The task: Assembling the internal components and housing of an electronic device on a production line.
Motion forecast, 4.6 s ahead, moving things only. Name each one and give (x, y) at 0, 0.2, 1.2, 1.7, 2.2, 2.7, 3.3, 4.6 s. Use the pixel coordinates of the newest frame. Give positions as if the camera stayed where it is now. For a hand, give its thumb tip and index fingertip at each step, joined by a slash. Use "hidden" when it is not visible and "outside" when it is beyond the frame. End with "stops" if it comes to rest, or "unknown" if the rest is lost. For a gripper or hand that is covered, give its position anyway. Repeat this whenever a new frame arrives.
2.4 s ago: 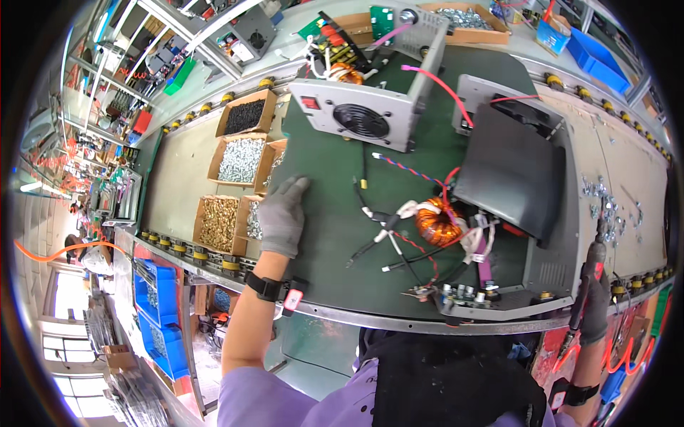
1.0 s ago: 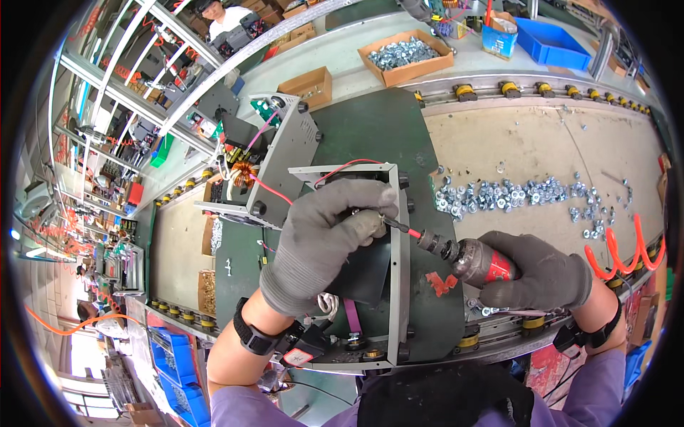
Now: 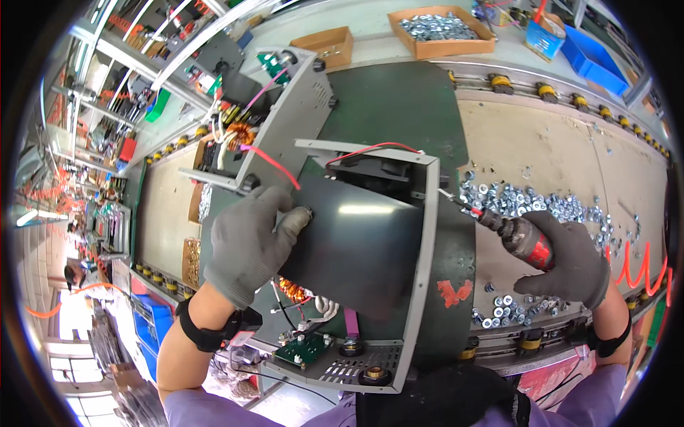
red and black pneumatic screwdriver: (524, 240) (533, 232) (545, 226) (548, 220) (552, 219) (554, 216) (556, 201) (591, 253)
grey metal chassis with circuit boards and black insulating sheet: (363, 256) (370, 254) (393, 251) (380, 245) (392, 239) (358, 241) (377, 241) (378, 258)
left hand: (294, 210)/(281, 199) (253, 252)/(263, 249) (358, 289)/(418, 239) (333, 303)/(398, 243) (364, 293)/(429, 228) (374, 220)/(389, 177) (337, 239)/(333, 205) (223, 243)/(219, 234)
right hand: (521, 288)/(525, 221) (532, 275)/(532, 211) (540, 264)/(542, 201) (544, 256)/(544, 195) (550, 254)/(552, 191) (549, 250)/(552, 189) (554, 215)/(555, 169) (581, 279)/(603, 227)

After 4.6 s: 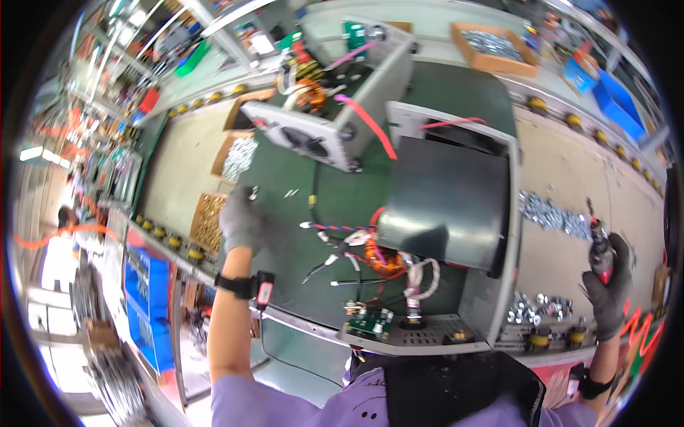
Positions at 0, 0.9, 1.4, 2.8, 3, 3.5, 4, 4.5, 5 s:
red and black pneumatic screwdriver: (602, 256) (529, 317) (540, 305) (542, 296) (545, 291) (555, 293) (576, 283) (573, 284) (550, 261)
grey metal chassis with circuit boards and black insulating sheet: (444, 224) (444, 224) (449, 235) (438, 231) (432, 226) stops
small silver screw: hidden (465, 236) (459, 255) (460, 278) (463, 277) hidden hidden hidden hidden
left hand: (251, 201)/(248, 191) (517, 263)/(515, 226) (448, 276)/(508, 214) (467, 255)/(506, 233) (474, 259)/(507, 234) (262, 154)/(262, 148) (280, 190)/(283, 183) (285, 172)/(281, 166) (506, 170)/(486, 190)
right hand: (593, 277)/(612, 236) (522, 361)/(523, 303) (538, 346)/(545, 288) (557, 302)/(563, 266) (560, 299)/(566, 266) (549, 317)/(570, 262) (565, 304)/(591, 255) (555, 308)/(583, 258) (533, 298)/(557, 241)

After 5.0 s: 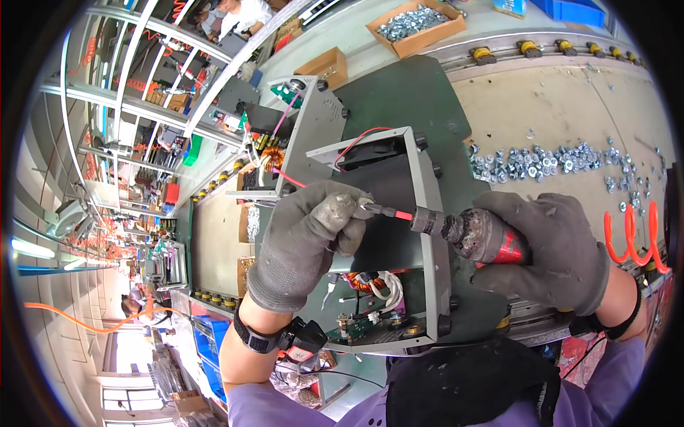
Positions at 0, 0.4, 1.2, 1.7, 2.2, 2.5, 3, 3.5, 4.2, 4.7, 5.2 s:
red and black pneumatic screwdriver: (486, 237) (501, 236) (503, 216) (500, 208) (498, 195) (527, 204) (598, 192) (649, 306) hidden hidden (637, 311)
grey metal chassis with circuit boards and black insulating sheet: (385, 237) (385, 237) (388, 234) (389, 232) (386, 236) (398, 236) (488, 223) (510, 224) (506, 226) (489, 240) (480, 212)
copper toroidal coil with leads: (363, 281) (363, 281) (363, 281) (363, 281) (363, 281) (363, 281) (363, 281) (363, 281) (464, 266) (430, 278) (404, 194)
small silver screw: (361, 205) (361, 193) (428, 209) (427, 210) (432, 205) (455, 205) hidden hidden hidden hidden hidden
left hand: (341, 192)/(366, 203) (384, 202)/(374, 163) (353, 209)/(315, 176) (356, 210)/(316, 178) (356, 215)/(320, 181) (368, 359)/(368, 304) (433, 353)/(447, 339) (399, 178)/(382, 138) (442, 276)/(434, 234) (419, 276)/(412, 232) (388, 193)/(386, 138)
right hand: (478, 283)/(487, 212) (510, 283)/(506, 206) (534, 232)/(513, 191) (529, 211)/(508, 177) (519, 188)/(508, 165) (540, 223)/(529, 178) (611, 204)/(606, 178) (636, 319)/(650, 304) (493, 113)/(501, 100) (519, 86)/(509, 68) (535, 225)/(531, 189)

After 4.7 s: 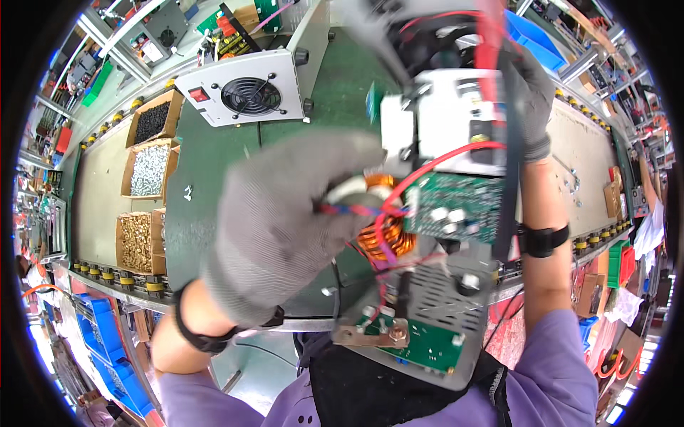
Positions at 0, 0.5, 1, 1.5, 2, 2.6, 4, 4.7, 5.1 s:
grey metal chassis with circuit boards and black insulating sheet: (444, 187) (430, 164) stops
copper toroidal coil with leads: (383, 219) (349, 128) (359, 176) (363, 181) (380, 189) (380, 176) (399, 175) (394, 165) (399, 170)
left hand: (374, 214)/(378, 156) (342, 117)/(346, 68) (313, 114)/(322, 101) (251, 140)/(255, 114) (351, 220)/(391, 147) (359, 211)/(380, 137) (394, 195)/(396, 141) (386, 215)/(380, 169) (383, 204)/(370, 149)
right hand: (486, 69)/(478, 55) (479, 184)/(479, 151) (464, 282)/(454, 244) (451, 199)/(459, 185) (460, 199)/(479, 181) (425, 304)/(406, 242) (466, 260)/(467, 248) (499, 243)/(495, 223) (497, 253)/(489, 232)

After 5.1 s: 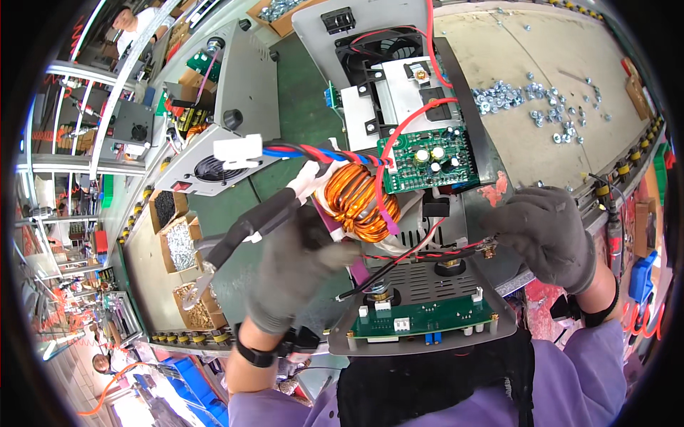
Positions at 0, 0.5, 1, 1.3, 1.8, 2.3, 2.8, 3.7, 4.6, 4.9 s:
copper toroidal coil with leads: (360, 201) (360, 201) (360, 201) (360, 201) (340, 188) (349, 230) (361, 244) (405, 247) (385, 251) (392, 251)
left hand: (357, 243)/(336, 178) (313, 262)/(297, 233) (370, 337)/(353, 320) (425, 214)/(418, 103) (342, 242)/(380, 211) (308, 211)/(333, 192) (336, 238)/(355, 216) (399, 259)/(394, 233) (381, 262)/(388, 223) (390, 265)/(401, 220)
right hand: (514, 244)/(495, 226) (501, 256)/(494, 239) (447, 299)/(421, 259) (588, 238)/(568, 207) (525, 206)/(519, 180) (461, 250)/(451, 216) (426, 192)/(435, 151) (444, 208)/(451, 159) (433, 262)/(439, 236) (439, 262)/(439, 238)

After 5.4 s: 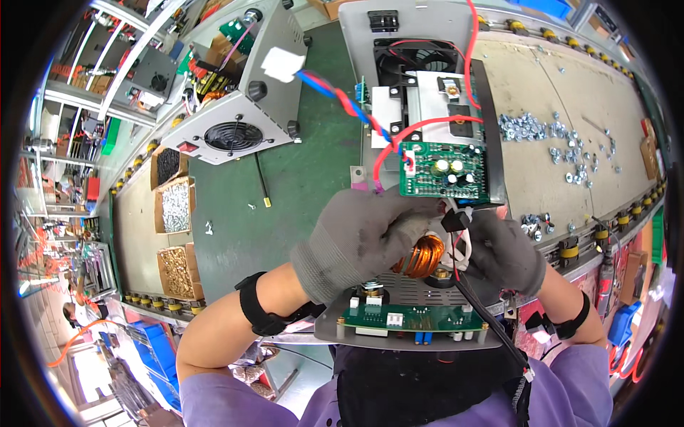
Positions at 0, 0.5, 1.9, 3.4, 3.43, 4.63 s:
left hand: (424, 224)/(433, 208) (419, 214)/(437, 204) (408, 239)/(435, 211) (405, 280)/(431, 213) (404, 278)/(430, 213) (402, 279)/(420, 213)
right hand: (467, 250)/(458, 224) (485, 247)/(467, 238) (459, 268)/(456, 253) (485, 265)/(475, 249) (483, 265)/(471, 249) (533, 261)/(526, 252)

